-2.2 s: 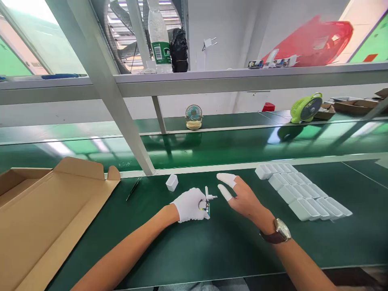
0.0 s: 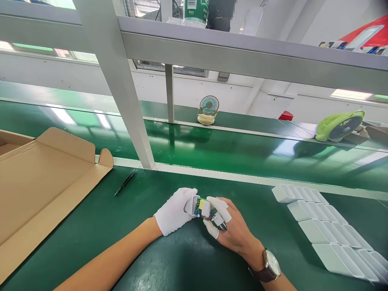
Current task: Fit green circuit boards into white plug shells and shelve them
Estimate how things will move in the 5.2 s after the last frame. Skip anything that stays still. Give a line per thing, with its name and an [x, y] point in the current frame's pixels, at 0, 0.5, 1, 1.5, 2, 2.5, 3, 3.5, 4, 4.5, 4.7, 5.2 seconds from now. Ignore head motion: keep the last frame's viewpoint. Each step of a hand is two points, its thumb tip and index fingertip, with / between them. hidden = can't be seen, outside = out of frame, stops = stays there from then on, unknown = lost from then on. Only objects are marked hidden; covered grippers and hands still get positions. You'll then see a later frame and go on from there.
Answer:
green circuit board with white plug cap: [202, 207] [203, 208] [203, 208] [203, 211] [192, 204] [186, 199] [188, 198] [187, 199] [187, 200] [193, 193] [192, 200] [189, 214]
white plug shell: [190, 206] [193, 208] [194, 208] [198, 210] [200, 204] [195, 208] [199, 202] [198, 207] [193, 205] [186, 207] [186, 214] [195, 217]
left hand: [195, 215]/[197, 192] [194, 215]/[200, 194] [196, 213]/[201, 197] [196, 214]/[205, 201] [199, 209]/[199, 199] [191, 205]/[195, 199] [196, 208]/[197, 193] [194, 207]/[193, 202] [194, 210]/[194, 195] [176, 189]/[184, 184] [186, 204]/[186, 184] [190, 209]/[189, 205]
right hand: [211, 219]/[208, 199] [211, 219]/[206, 197] [212, 218]/[207, 197] [207, 222]/[205, 200] [211, 213]/[206, 198] [204, 217]/[195, 207] [201, 218]/[191, 209] [196, 216]/[192, 199] [195, 219]/[187, 207] [203, 213]/[196, 202] [203, 218]/[193, 208] [198, 221]/[192, 206]

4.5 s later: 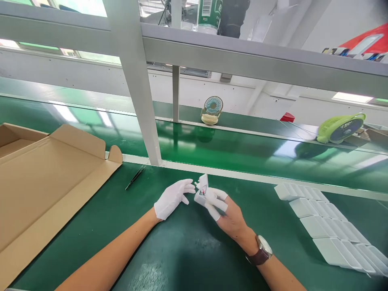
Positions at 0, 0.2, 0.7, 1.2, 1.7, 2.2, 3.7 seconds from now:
green circuit board with white plug cap: [202, 187] [201, 192] [197, 207] [200, 200] [202, 193] [201, 195] [198, 202]
white plug shell: [201, 196] [201, 204] [205, 206] [204, 201] [202, 203] [202, 203] [205, 200]
left hand: [186, 183]/[192, 179] [195, 197]/[194, 179] [198, 202]/[197, 199] [197, 198]/[197, 191] [200, 209]/[200, 187] [201, 211]/[202, 188] [197, 204]/[196, 180]
right hand: [211, 206]/[205, 195] [211, 211]/[202, 200] [206, 213]/[200, 200] [207, 206]/[204, 191] [206, 196]/[197, 195] [206, 196]/[196, 197] [207, 207]/[203, 194]

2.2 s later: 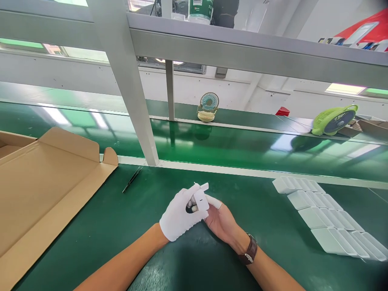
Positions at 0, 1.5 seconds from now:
green circuit board with white plug cap: [201, 194] [197, 202]
left hand: [200, 211]/[201, 187] [196, 204]/[195, 180]
right hand: [206, 195]/[195, 196] [207, 206]/[202, 193]

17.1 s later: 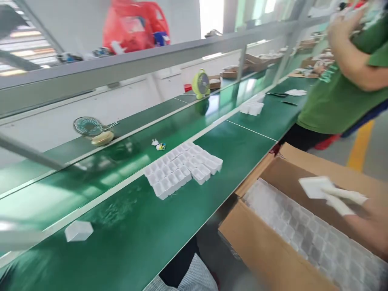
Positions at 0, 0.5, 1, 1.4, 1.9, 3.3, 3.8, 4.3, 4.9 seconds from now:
green circuit board with white plug cap: [161, 146] [161, 146] [161, 146] [161, 146] [153, 167] [118, 213] [118, 213] [116, 219] [118, 221]

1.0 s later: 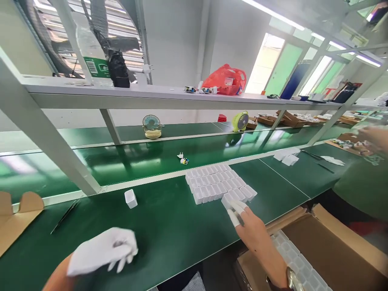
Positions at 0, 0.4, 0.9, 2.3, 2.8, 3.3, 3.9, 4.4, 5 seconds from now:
green circuit board with white plug cap: [184, 161] [184, 161] [178, 171] [163, 195] [163, 195] [160, 199] [157, 203] [156, 203] [158, 200]
white plug shell: [131, 198] [131, 198] [131, 198] [131, 198] [131, 198] [131, 198] [132, 199] [134, 204] [142, 204]
right hand: [236, 213]/[231, 207] [177, 182]/[178, 177] [163, 172]/[165, 168] [262, 195]/[264, 191] [257, 188]/[260, 182] [170, 200]/[154, 194] [165, 207]/[156, 191] [163, 206]/[157, 193] [163, 205]/[158, 194]

